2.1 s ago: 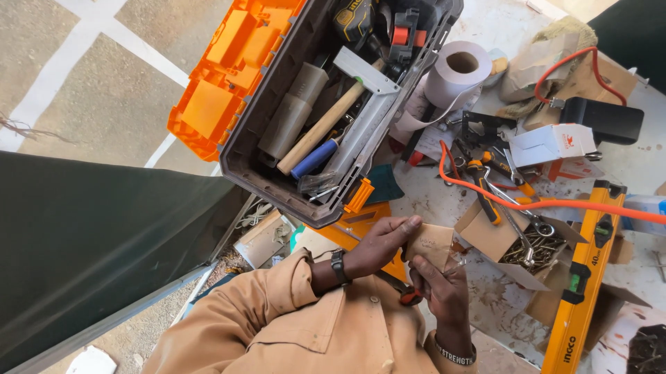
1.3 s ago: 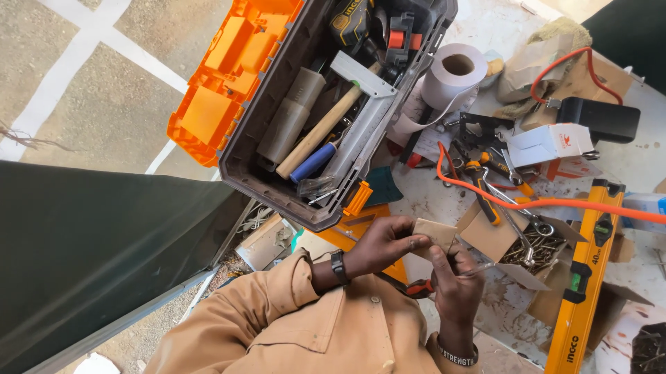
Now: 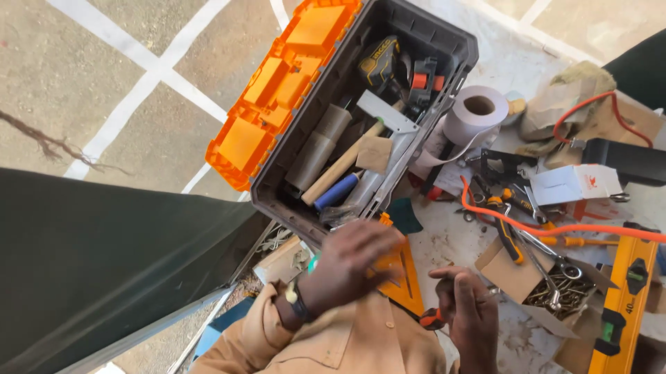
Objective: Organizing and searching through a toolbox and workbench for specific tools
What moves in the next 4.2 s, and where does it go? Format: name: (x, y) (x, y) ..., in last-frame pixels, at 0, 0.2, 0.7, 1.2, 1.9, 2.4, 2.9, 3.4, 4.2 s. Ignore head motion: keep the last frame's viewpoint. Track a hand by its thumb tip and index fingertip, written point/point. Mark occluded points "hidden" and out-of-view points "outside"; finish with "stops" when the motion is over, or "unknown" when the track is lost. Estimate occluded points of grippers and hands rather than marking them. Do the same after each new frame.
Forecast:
red and black screwdriver: (442, 315) (428, 299) (359, 160) (351, 163) stops
bunch of pliers and wrenches: (514, 223) (514, 223) (514, 223) (506, 198) (494, 196) (489, 193) (514, 204) (520, 214) (512, 288)
long silver ring wrench: (543, 249) (543, 249) (543, 249) hidden hidden hidden hidden (536, 209) (483, 310)
black toolbox with orange lid: (354, 123) (354, 123) (354, 123) (343, 124) (331, 119) (334, 121) (338, 121) (336, 124) (354, 125)
left hand: (403, 275)/(403, 241) (424, 317)/(424, 302) (353, 184)/(347, 156) (350, 204)/(343, 184) (346, 199)/(342, 184) (348, 205)/(345, 188) (348, 206)/(347, 192) (344, 208)/(344, 195) (437, 317)/(426, 309)
right hand: (464, 274)/(431, 273) (471, 285)/(454, 235) (471, 258)/(487, 259) (483, 216)/(528, 204) (480, 215)/(513, 212) (482, 211)/(503, 225) (511, 195)/(499, 208) (537, 202)/(504, 207) (532, 299)/(499, 273)

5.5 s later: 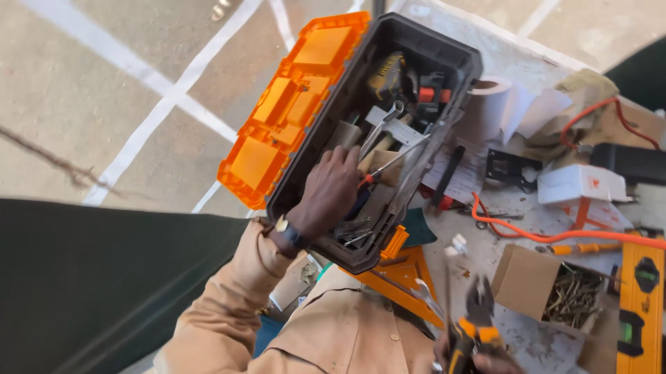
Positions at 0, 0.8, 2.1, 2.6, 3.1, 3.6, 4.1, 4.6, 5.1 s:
bunch of pliers and wrenches: hidden (378, 148) (378, 166) (393, 191) (387, 209) stops
long silver ring wrench: (377, 133) (374, 117) stops
teal-backed sandpaper piece: (418, 229) (418, 229) (418, 229) (418, 229) (424, 236) (460, 291) (449, 284) (432, 235) (384, 153)
orange triangle square: (404, 280) (404, 280) (404, 280) (404, 280) (404, 280) (414, 309) (362, 144) (393, 124) (392, 114)
left hand: (360, 175)/(357, 149) (353, 193)/(341, 162) (366, 194)/(370, 178) (379, 231)/(381, 211) (400, 331)/(408, 305) (382, 324)/(401, 283) (368, 201)/(325, 148) (371, 189)/(369, 159) (351, 215)/(356, 193)

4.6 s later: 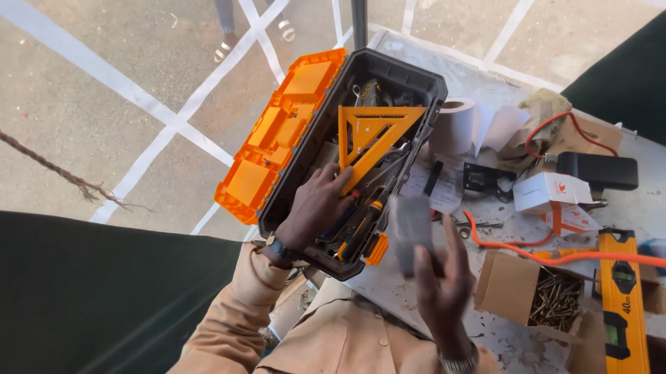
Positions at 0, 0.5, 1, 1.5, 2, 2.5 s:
teal-backed sandpaper piece: (412, 233) (360, 163) stops
black bar tool with red piece: (432, 180) (432, 180) (432, 180) (432, 195) (444, 262) (320, 207)
thin metal drill bits: (481, 224) (481, 224) (481, 224) (481, 224) (481, 224) (451, 217)
left hand: (355, 194)/(352, 167) (334, 213)/(338, 193) (424, 254)/(431, 241) (415, 224)/(425, 216) (429, 279)/(428, 269) (317, 214)/(307, 199)
right hand: (421, 250)/(445, 220) (370, 278)/(366, 262) (450, 290)/(463, 257) (494, 292)/(506, 277) (455, 246)/(451, 231) (464, 228)/(460, 223)

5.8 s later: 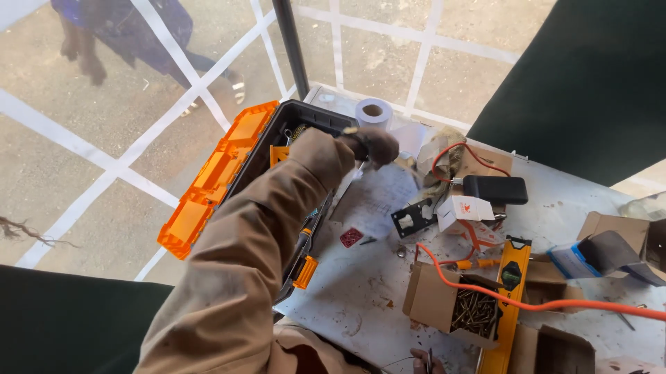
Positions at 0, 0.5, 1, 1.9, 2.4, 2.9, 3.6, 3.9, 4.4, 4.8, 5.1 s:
handwritten paper sheet: (379, 195) (362, 71) (369, 99) (349, 103) stops
black metal plate: (414, 218) (414, 218) (414, 218) (424, 215) (310, 184) hidden hidden hidden hidden hidden hidden
thin metal drill bits: hidden hidden (432, 373) (424, 356) (403, 340) (310, 231) (296, 210) stops
cardboard box of screws: (458, 304) (458, 304) (458, 304) (458, 304) (458, 304) (458, 304) (458, 304) (475, 312) (452, 335) (441, 340) (441, 340)
slim orange tester screwdriver: (477, 264) (477, 264) (477, 264) (477, 264) (477, 264) (477, 264) (477, 264) (477, 264) (484, 264) (470, 261) (453, 257)
yellow spirit level: (506, 306) (506, 306) (506, 306) (506, 306) (506, 306) (506, 306) (506, 306) (506, 306) (506, 306) (506, 306) (491, 322)
left hand: (366, 162)/(362, 159) (328, 75)/(332, 72) (329, 107)/(329, 105) (421, 221)/(417, 224) (321, 193)/(298, 174) (306, 256)/(295, 230) (400, 298)/(399, 282) outside/(468, 336) (469, 275)/(473, 269) (457, 272)/(457, 259) (422, 280)/(431, 261)

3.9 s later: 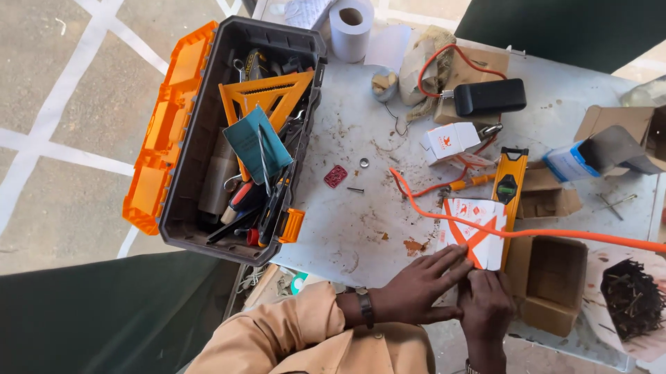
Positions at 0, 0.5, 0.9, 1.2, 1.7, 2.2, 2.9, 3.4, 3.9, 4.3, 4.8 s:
cardboard box of screws: (473, 233) (451, 257) (441, 263) (441, 263) (441, 263) (441, 263) (441, 263) (441, 263) (441, 263) (434, 262) (435, 257)
slim orange tester screwdriver: (471, 182) (480, 180) (465, 179) (448, 180) (363, 268) (399, 351) (253, 101) (214, 105) stops
yellow spirit level: (507, 208) (507, 208) (507, 208) (490, 239) (584, 286) (481, 352) (245, 141) (245, 140) (246, 141) (232, 132) (223, 139)
left hand: (460, 313)/(470, 261) (465, 196)/(469, 188) (452, 193)/(451, 180) (417, 209)/(424, 188) (363, 276)/(342, 279) (409, 353)/(437, 302) (247, 129)/(238, 113) (230, 132)/(212, 125) (263, 176)/(229, 127) (239, 163)/(214, 113) (128, 162)/(111, 157)
right hand: (468, 270)/(471, 286) (448, 300)/(444, 309) (503, 314)/(517, 305) (468, 298)/(501, 292) (512, 327)/(529, 331) (389, 338)/(391, 314) (382, 314)/(379, 303) (391, 309)/(389, 293) (389, 293)/(406, 274) (401, 283)/(407, 264) (434, 277)/(454, 275)

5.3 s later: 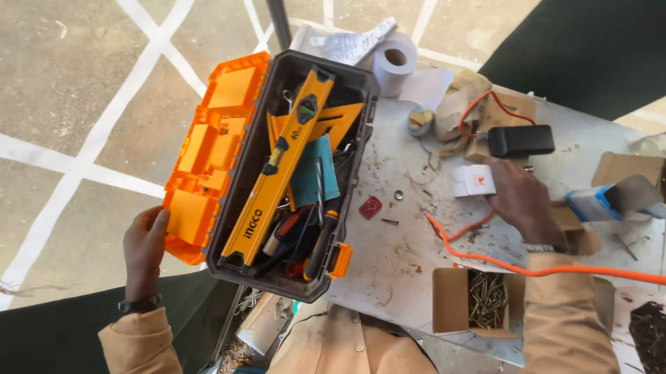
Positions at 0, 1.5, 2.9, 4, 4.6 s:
small white and orange carton: (476, 181) (536, 205) stops
black toolbox with orange lid: (283, 171) (250, 180) (294, 180) (307, 173) (307, 173)
left hand: (164, 213)/(163, 209) (61, 259)/(31, 241) (332, 341)/(319, 283) (389, 324)/(373, 296) (439, 302)/(443, 281)
right hand: (486, 194)/(490, 163) (310, 302)/(298, 270) (384, 205)/(389, 181) outside/(303, 372) (525, 373)/(541, 351)

